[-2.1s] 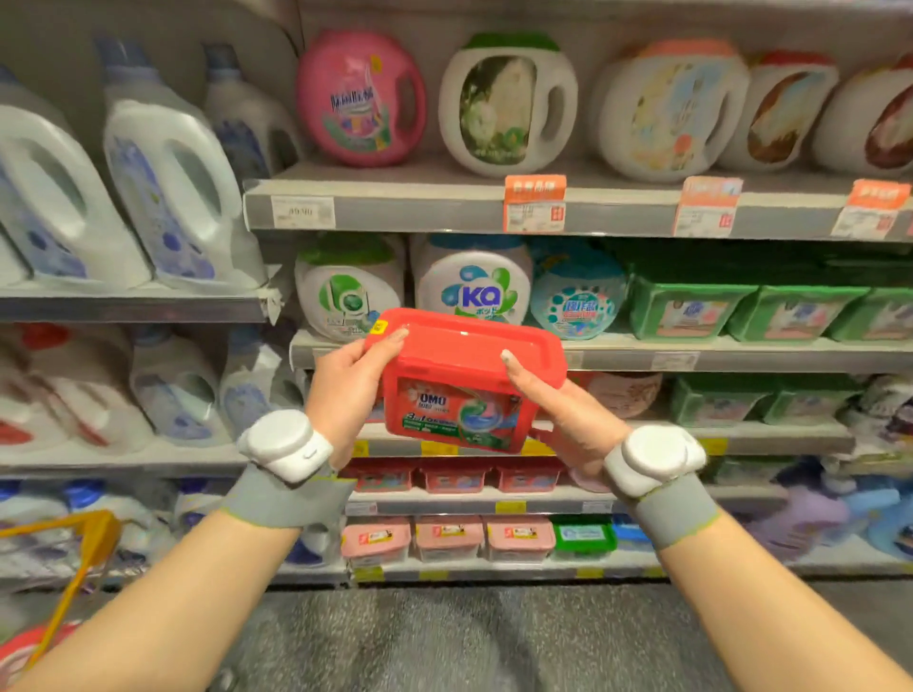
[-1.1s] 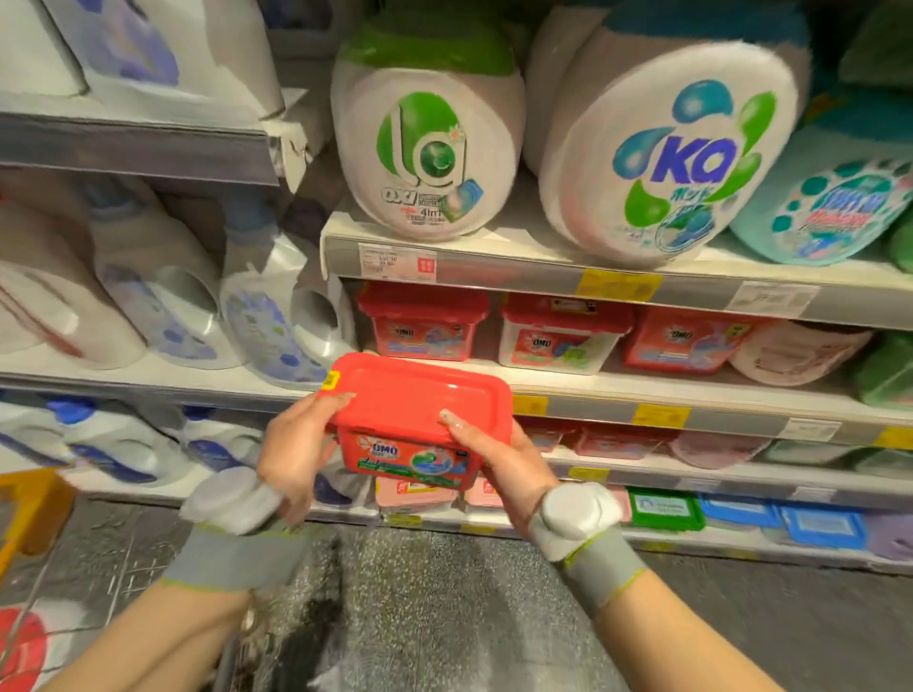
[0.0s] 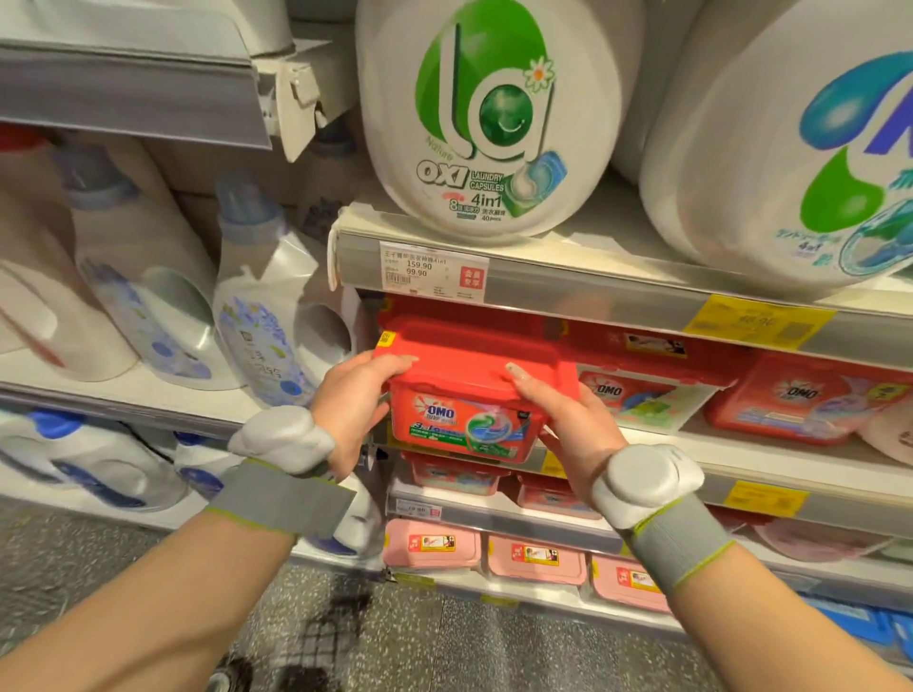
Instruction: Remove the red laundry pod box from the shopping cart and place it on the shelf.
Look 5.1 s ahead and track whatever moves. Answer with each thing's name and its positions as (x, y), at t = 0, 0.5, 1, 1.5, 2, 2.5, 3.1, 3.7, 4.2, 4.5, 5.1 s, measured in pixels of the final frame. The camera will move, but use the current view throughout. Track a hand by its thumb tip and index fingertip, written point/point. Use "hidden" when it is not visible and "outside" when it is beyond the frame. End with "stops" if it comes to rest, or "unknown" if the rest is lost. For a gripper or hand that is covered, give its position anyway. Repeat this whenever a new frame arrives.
red OMO laundry pod box: (474, 388) (469, 367) (464, 359) (465, 365) (460, 370) (464, 364) stops
left hand: (411, 358)/(419, 353) (408, 350)/(414, 340) (406, 343)/(406, 339) (401, 340)/(405, 338) (406, 328)/(399, 348) (415, 334)/(412, 344) (417, 328)/(411, 334) (371, 370)/(373, 370) unknown
right hand: (510, 370)/(511, 366) (500, 355)/(512, 349) (497, 350)/(505, 352) (496, 358)/(507, 356) (493, 337)/(510, 372) (488, 326)/(535, 324) (509, 325)/(549, 329) (478, 374)/(485, 373) unknown

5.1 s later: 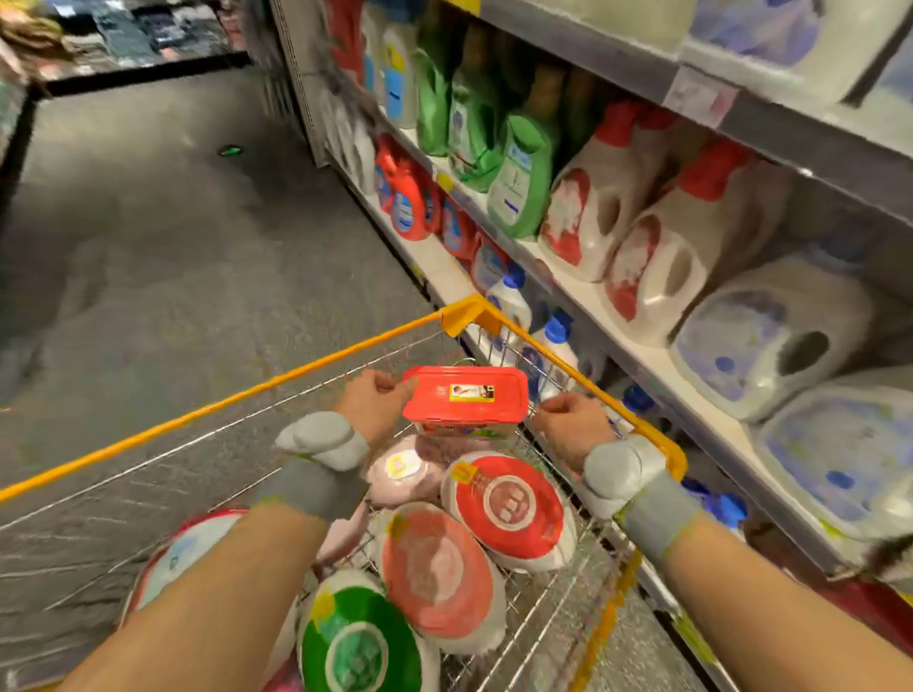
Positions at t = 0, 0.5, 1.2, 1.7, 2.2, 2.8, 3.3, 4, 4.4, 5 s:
white OMO pod box with red lid: (466, 402) (463, 396) (471, 399) (737, 598) hidden hidden outside outside outside outside
left hand: (415, 381)/(403, 392) (440, 427)/(421, 403) (451, 372)/(422, 364) (757, 467)/(595, 389) unknown
right hand: (528, 414)/(532, 417) (496, 431)/(505, 400) (510, 365)/(538, 368) outside/(789, 474) unknown

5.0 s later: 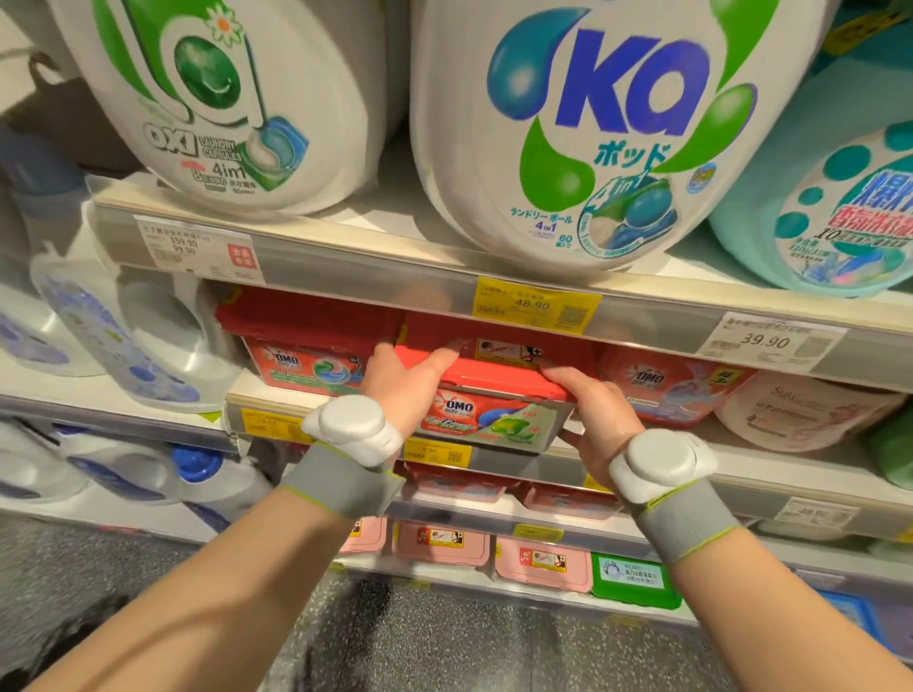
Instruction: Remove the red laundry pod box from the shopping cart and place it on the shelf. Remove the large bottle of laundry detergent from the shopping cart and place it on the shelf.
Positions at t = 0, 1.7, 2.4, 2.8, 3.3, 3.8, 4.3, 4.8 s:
white OMO pod box with red lid: (492, 388) (492, 369) (493, 376) (494, 371) (495, 369) (475, 419) stops
left hand: (463, 336)/(408, 347) (458, 319)/(414, 345) (454, 340)/(417, 344) (452, 316)/(416, 336) (445, 334)/(422, 358) (470, 392)/(455, 387) unknown
right hand: (539, 370)/(544, 382) (527, 348)/(534, 350) (536, 344)/(542, 354) (537, 331)/(544, 336) (542, 327)/(549, 339) (523, 366)/(532, 368) unknown

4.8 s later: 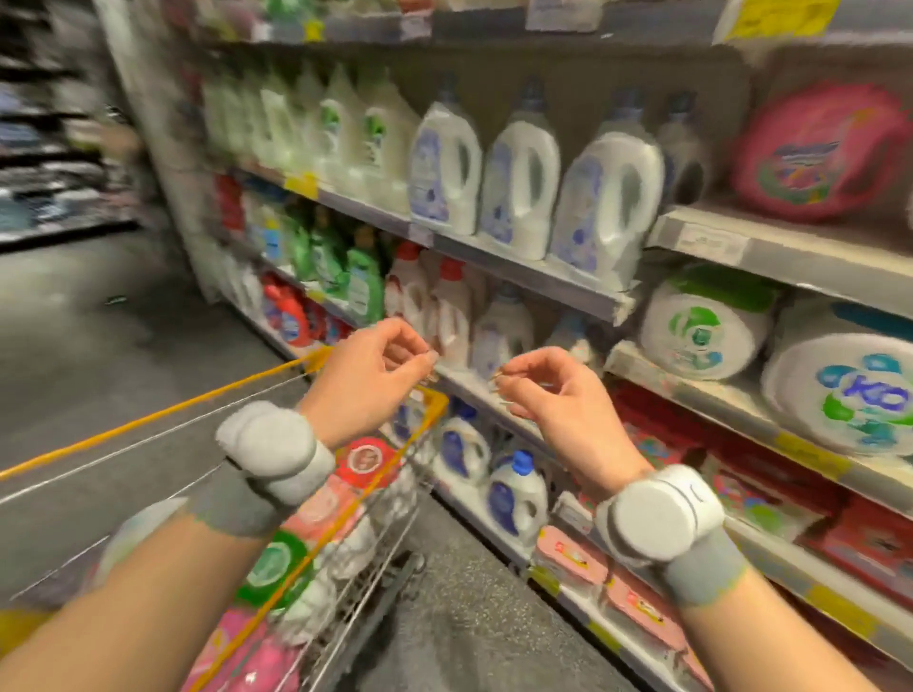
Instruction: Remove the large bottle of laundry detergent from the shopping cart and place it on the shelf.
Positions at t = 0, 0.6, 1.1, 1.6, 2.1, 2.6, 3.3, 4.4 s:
white detergent jug with red lid and rose label: (140, 535) (140, 535) (155, 547) (152, 584) (181, 534) (195, 395) (420, 197) outside
left hand: (436, 359)/(425, 363) (237, 404)/(232, 404) (139, 492)/(115, 503) (96, 552)/(70, 591) (117, 517)/(157, 529) (154, 396)/(166, 404) (384, 203)/(385, 201) outside
right hand: (493, 382)/(500, 376) (303, 402)/(299, 394) (198, 493)/(205, 494) (188, 533)/(203, 538) (233, 511)/(224, 507) (257, 394)/(249, 392) (519, 215)/(504, 224) outside

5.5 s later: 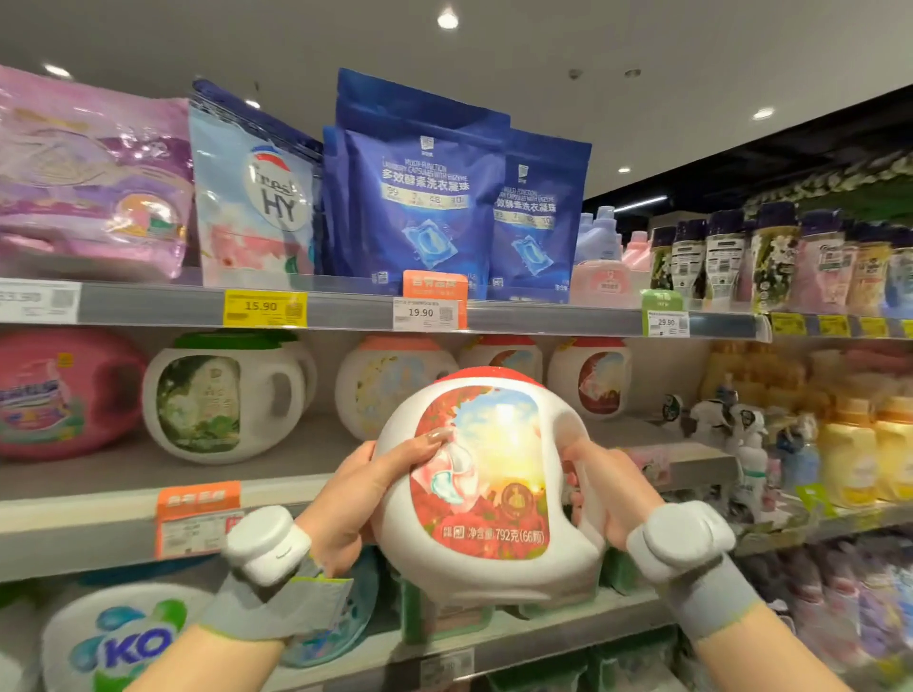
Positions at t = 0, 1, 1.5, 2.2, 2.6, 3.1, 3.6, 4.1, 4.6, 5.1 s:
white detergent jug with red lid and rose label: (489, 485) (558, 385) (548, 389) (553, 391) (552, 394) (576, 398) hidden hidden hidden hidden
left hand: (448, 446)/(434, 443) (521, 340)/(512, 369) (521, 368)/(515, 364) (520, 404)/(518, 369) (530, 403)/(511, 376) (443, 434)/(441, 422) unknown
right hand: (560, 457)/(559, 466) (580, 357)/(573, 358) (587, 341)/(565, 347) (578, 353)/(564, 355) (580, 359)/(580, 366) (499, 403)/(503, 404) outside unknown

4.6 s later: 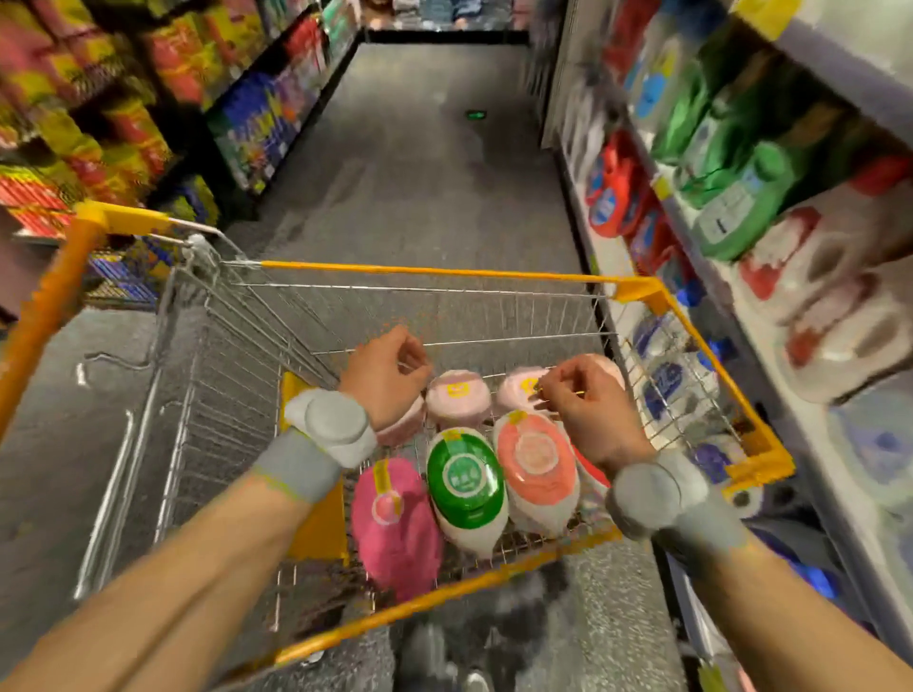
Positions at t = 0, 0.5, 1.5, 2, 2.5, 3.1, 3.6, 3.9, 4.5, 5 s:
white detergent jug with peach lid and floral label: (538, 468) (538, 468) (528, 448) (524, 439) (538, 427) (635, 299) outside hidden hidden hidden
left hand: (425, 373)/(424, 364) (479, 395)/(473, 383) unknown
right hand: (535, 380)/(540, 391) (536, 406)/(543, 400) unknown

